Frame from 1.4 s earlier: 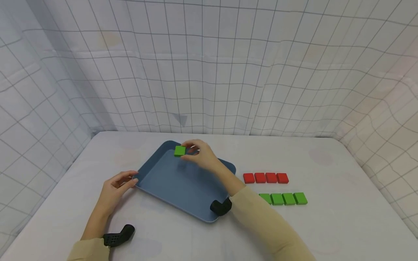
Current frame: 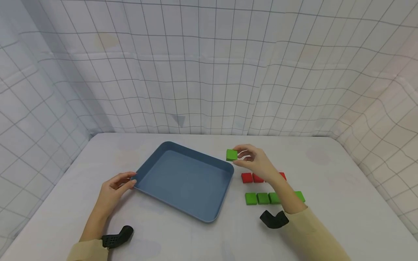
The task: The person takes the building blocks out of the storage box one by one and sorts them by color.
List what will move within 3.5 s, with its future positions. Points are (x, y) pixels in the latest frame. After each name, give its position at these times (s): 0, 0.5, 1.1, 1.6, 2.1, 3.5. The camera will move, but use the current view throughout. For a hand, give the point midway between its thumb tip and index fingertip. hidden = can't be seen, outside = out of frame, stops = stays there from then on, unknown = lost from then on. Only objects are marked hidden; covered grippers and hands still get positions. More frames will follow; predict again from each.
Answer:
green square block: (232, 154) (250, 163) (279, 175) (299, 184) (311, 193) (310, 197)
right hand: (227, 157) (246, 165) (274, 176) (294, 184) (306, 194) (304, 197)

